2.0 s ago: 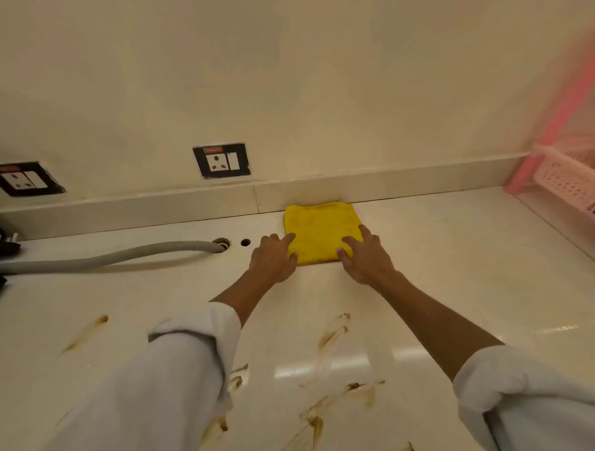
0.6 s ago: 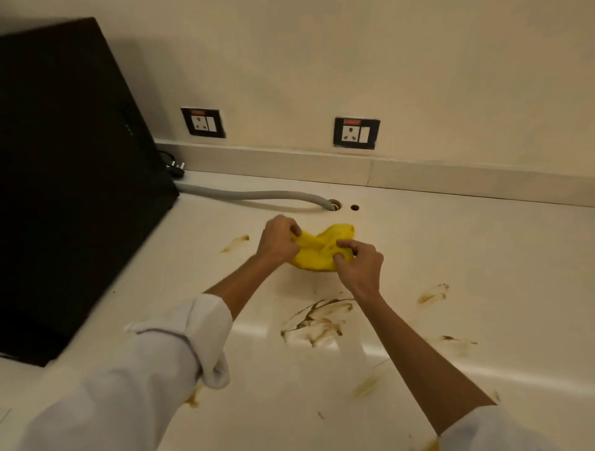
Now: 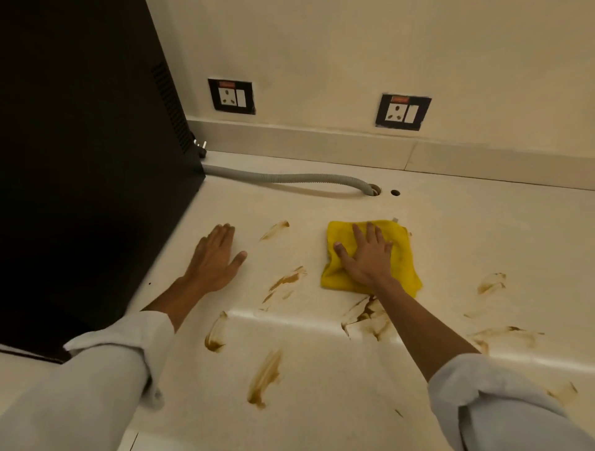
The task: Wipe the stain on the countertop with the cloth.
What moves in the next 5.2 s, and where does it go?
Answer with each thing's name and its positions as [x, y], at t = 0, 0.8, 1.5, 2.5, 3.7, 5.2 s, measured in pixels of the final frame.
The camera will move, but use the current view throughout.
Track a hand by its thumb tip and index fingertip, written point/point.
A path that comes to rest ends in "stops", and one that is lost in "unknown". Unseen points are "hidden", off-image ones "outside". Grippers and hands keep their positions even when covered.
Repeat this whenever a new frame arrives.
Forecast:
yellow cloth: [370, 258] [341, 222] [296, 279] [223, 303] [215, 342] [383, 295]
left hand: [242, 252]/[229, 227] [235, 248]/[219, 220] [227, 248]/[214, 219] [214, 233]/[209, 218] [164, 327]/[165, 287] [275, 320]/[261, 280]
right hand: [338, 244]/[357, 226] [306, 211]/[332, 197] [264, 266]/[287, 244] [180, 288]/[218, 264] [168, 339]/[200, 302] [351, 281]/[373, 260]

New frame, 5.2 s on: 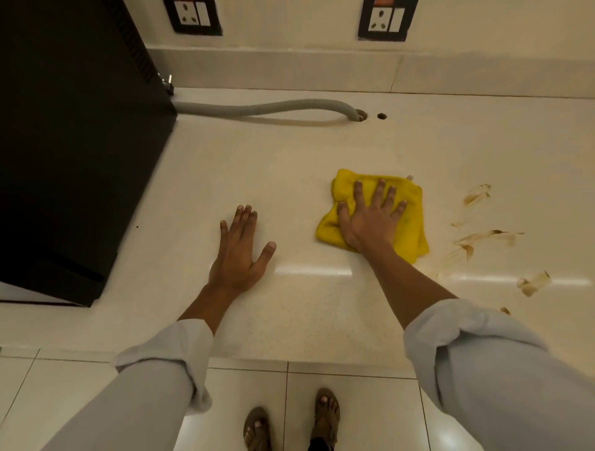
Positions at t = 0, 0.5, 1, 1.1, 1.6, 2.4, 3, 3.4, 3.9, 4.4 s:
yellow cloth: [374, 215] [310, 273] [383, 309] [402, 311] [468, 274] [460, 197] [434, 276] [529, 297] [524, 215] [409, 196]
left hand: [271, 243]/[252, 210] [260, 239]/[245, 207] [279, 254]/[262, 219] [283, 256]/[269, 227] [373, 226]/[349, 195] [371, 224]/[347, 189] [376, 230]/[351, 192] [379, 231]/[351, 193] [379, 233]/[350, 190] [381, 229]/[351, 188]
right hand: [342, 204]/[362, 182] [272, 266]/[291, 235] [349, 291]/[369, 262] [370, 290]/[392, 263] [436, 252]/[460, 232] [429, 182]/[449, 167] [402, 261]/[417, 236] [497, 271]/[514, 251] [492, 197]/[511, 183] [379, 187]/[391, 167]

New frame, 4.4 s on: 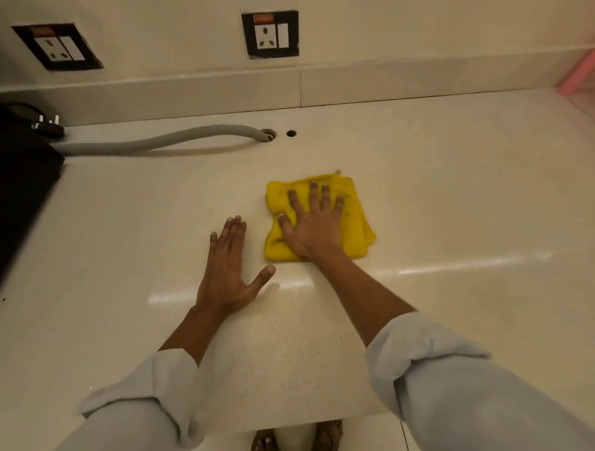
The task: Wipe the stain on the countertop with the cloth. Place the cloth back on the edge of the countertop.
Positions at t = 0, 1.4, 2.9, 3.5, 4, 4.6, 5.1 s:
yellow cloth: [316, 218] [399, 262] [292, 297] [347, 253] [357, 223] [369, 119] [367, 123]
left hand: [273, 265]/[244, 221] [352, 237]/[351, 222] [257, 284]/[248, 268] [322, 239]/[302, 226] [331, 203]/[326, 189] [352, 119]/[340, 97] [354, 140]/[338, 121]
right hand: [281, 214]/[296, 189] [380, 248]/[385, 219] [269, 293]/[274, 257] [355, 242]/[373, 218] [372, 203]/[370, 179] [382, 125]/[400, 95] [377, 138]/[385, 120]

